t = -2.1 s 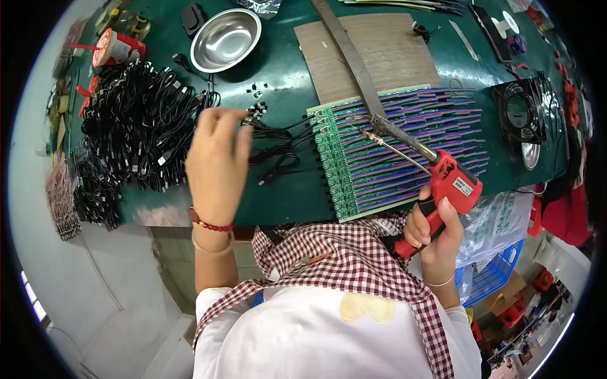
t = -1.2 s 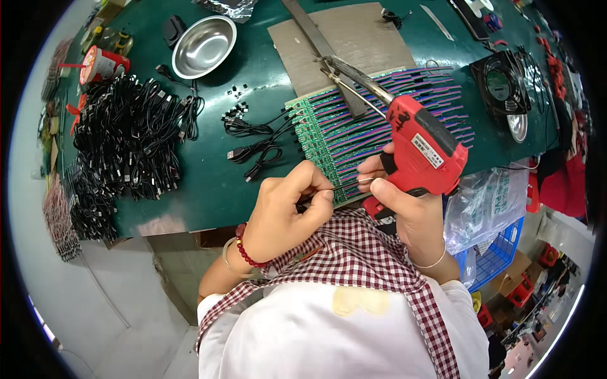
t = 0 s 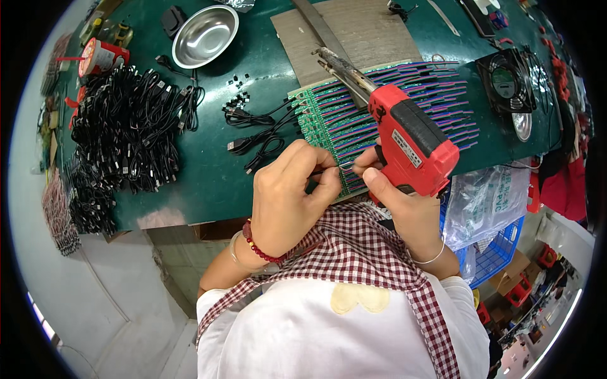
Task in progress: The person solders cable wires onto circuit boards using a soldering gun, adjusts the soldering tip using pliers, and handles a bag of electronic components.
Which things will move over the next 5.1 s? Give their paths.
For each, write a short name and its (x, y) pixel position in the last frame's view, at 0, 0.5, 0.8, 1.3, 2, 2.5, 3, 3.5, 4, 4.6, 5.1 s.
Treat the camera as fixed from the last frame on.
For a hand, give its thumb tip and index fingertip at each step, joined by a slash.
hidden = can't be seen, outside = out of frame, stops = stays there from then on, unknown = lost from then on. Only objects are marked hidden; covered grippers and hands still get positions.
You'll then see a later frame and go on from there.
red soldering gun: (403, 133) (431, 134) (419, 178) (402, 186) (411, 189) (406, 189) (406, 189) (420, 183) (408, 183) (446, 159) (447, 155)
coiled black USB cable: (316, 180) (289, 150) hidden hidden hidden hidden hidden hidden hidden hidden (273, 135)
left hand: (326, 168)/(323, 165) (299, 141)/(296, 137) (298, 120)/(292, 117) (297, 118)/(292, 116) (299, 119)/(293, 118) (298, 120)/(293, 117) (299, 120)/(293, 119) (298, 121)/(293, 119) (298, 121)/(292, 120) (297, 123)/(292, 121) (281, 130)/(267, 118)
right hand: (366, 172)/(369, 155) (391, 167)/(398, 139) (395, 205)/(401, 191) (381, 208)/(395, 190) (387, 215)/(396, 196) (384, 214)/(393, 200) (384, 214)/(393, 200) (401, 207)/(405, 189) (387, 210)/(391, 197) (443, 179)/(425, 171) (446, 171)/(427, 168)

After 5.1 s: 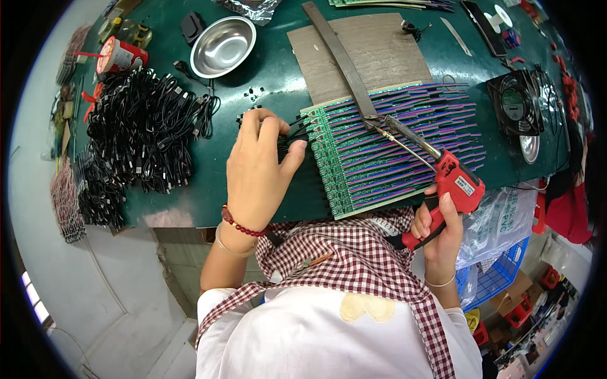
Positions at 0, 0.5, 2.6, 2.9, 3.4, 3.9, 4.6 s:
red soldering gun: (451, 178) (463, 177) (408, 147) (409, 167) (412, 164) (449, 161) (413, 208)
coiled black USB cable: (285, 150) (269, 166) (269, 166) (269, 166) (269, 166) hidden hidden
coiled black USB cable: (205, 116) (204, 115) (318, 202) (319, 195) (324, 207) (306, 179) hidden
left hand: (293, 145)/(280, 133) (200, 128)/(191, 131) (333, 196)/(332, 194) (338, 197)/(337, 196) (347, 206)/(347, 202) (317, 172)/(317, 166) (312, 145)/(309, 141)
right hand: (450, 193)/(431, 189) (463, 192)/(442, 185) (375, 188)/(383, 166) (367, 204)/(382, 172) (370, 204)/(367, 190) (406, 193)/(417, 163) (391, 231)/(396, 220)

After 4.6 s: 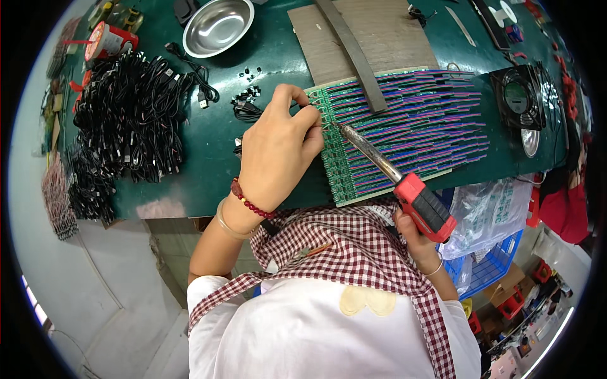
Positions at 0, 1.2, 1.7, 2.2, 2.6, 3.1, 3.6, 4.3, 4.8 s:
red soldering gun: (415, 196) (410, 199) (420, 202) (417, 204) (418, 205) (453, 190) (471, 181) (405, 136) (406, 135)
coiled black USB cable: (205, 88) (205, 88) (205, 88) (205, 88) (205, 88) (205, 88) (196, 101) (304, 198) (319, 192)
left hand: (312, 128)/(310, 123) (313, 125)/(308, 122) (316, 123)/(310, 121) (315, 127)/(312, 122) (316, 126)/(315, 121) (296, 113)/(284, 103) (196, 109)/(194, 108) (294, 205)/(308, 181) (339, 189)/(332, 187)
right hand: (393, 220)/(397, 208) (392, 220)/(402, 202) (394, 223)/(406, 199) (395, 225)/(404, 206) (394, 226)/(404, 210) (432, 211)/(431, 186) (455, 204)/(446, 178) (363, 182)/(375, 161) (366, 181)/(377, 148)

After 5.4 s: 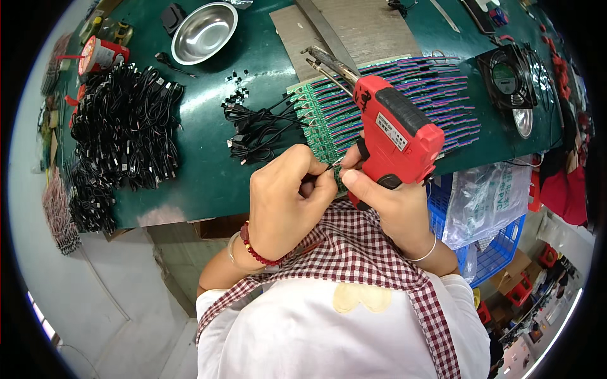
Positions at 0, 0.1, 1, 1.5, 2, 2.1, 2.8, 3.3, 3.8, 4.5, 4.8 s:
red soldering gun: (391, 123) (393, 123) (416, 182) (405, 197) (412, 201) (412, 200) (412, 199) (409, 201) (453, 183) (475, 171) (416, 124)
coiled black USB cable: (309, 181) (313, 184) (300, 141) hidden hidden hidden hidden hidden hidden (266, 166) (266, 166)
short black cable with plug: (169, 63) (169, 63) (169, 63) (169, 63) (169, 63) (169, 63) (169, 63) (169, 63) (169, 63) (192, 73) (313, 170)
left hand: (320, 174)/(315, 174) (324, 174)/(319, 174) (303, 137)/(297, 136) unknown
right hand: (349, 174)/(353, 157) (350, 173)/(354, 156) (394, 212)/(401, 193) (388, 218)/(399, 200) (393, 222)/(403, 200) (392, 221)/(402, 200) (392, 224)/(399, 203) (391, 222)/(400, 203) (429, 202)/(431, 179) (450, 190)/(449, 166) (373, 172)/(379, 136)

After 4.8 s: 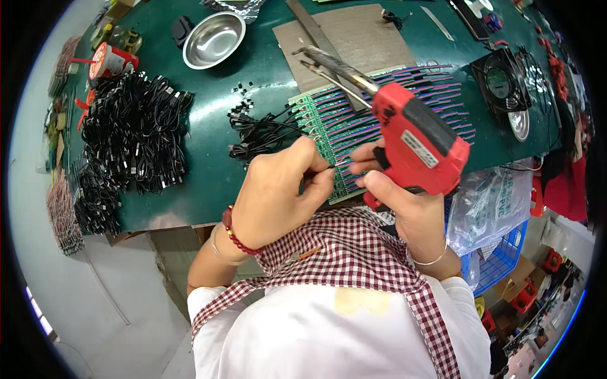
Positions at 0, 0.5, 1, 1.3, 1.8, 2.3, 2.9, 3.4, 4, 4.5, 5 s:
red soldering gun: (410, 131) (422, 129) (390, 140) (387, 136) (387, 131) (419, 197) (408, 206) (415, 209) (416, 213) (438, 202) (426, 202)
short black cable with plug: (315, 172) (316, 194) (318, 191) (319, 187) (317, 174) (318, 149) (321, 147) (323, 148) (316, 150) stops
left hand: (323, 170)/(314, 169) (332, 190)/(322, 189) (338, 193)/(329, 189) (325, 184)/(324, 181) (321, 175)/(318, 170) (309, 152)/(308, 146) (310, 151)/(310, 146) (310, 152)/(312, 146) (311, 152)/(317, 143) (304, 147)/(298, 144) (306, 144)/(300, 141)
right hand: (371, 175)/(376, 143) (375, 163)/(380, 155) (354, 186)/(358, 171) (354, 181)/(355, 167) (358, 174)/(359, 166) (398, 222)/(403, 207) (391, 226)/(402, 207) (395, 230)/(404, 212) (393, 234)/(402, 219) (414, 224)/(418, 202) (401, 224)/(405, 217)

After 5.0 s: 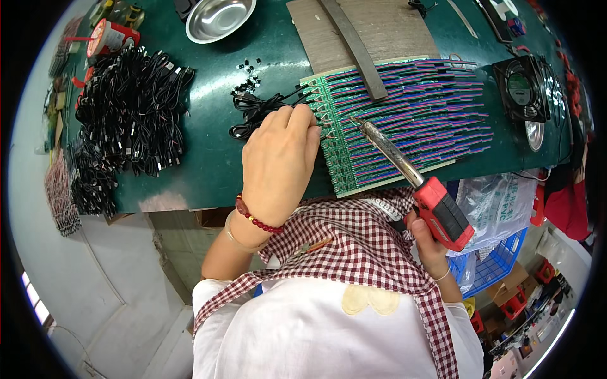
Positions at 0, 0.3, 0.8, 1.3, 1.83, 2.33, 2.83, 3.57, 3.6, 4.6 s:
red soldering gun: (435, 201) (428, 201) (418, 201) (433, 200) (464, 184) (471, 182) (472, 178) (420, 133) (419, 135) (409, 136)
short black cable with plug: (322, 137) (312, 135) (316, 135) (317, 134) (304, 150) (304, 150) (304, 150) hidden hidden hidden
coiled black USB cable: hidden hidden hidden hidden hidden (182, 105) (223, 113) (327, 192) (327, 191) (336, 185)
left hand: (313, 129)/(307, 126) (316, 128)/(312, 123) (317, 128)/(312, 125) (317, 128)/(312, 125) (253, 95)/(243, 86) (168, 102)/(151, 95) (218, 115)/(212, 110) (333, 180)/(335, 186) (333, 182)/(336, 186) (349, 172)/(339, 170)
right hand: (408, 222)/(412, 215) (402, 224)/(408, 215) (397, 224)/(404, 211) (407, 222)/(413, 210) (445, 201)/(445, 181) (450, 198)/(449, 177) (449, 197)/(447, 174) (375, 179)/(371, 162) (375, 179)/(370, 165) (371, 177)/(374, 168)

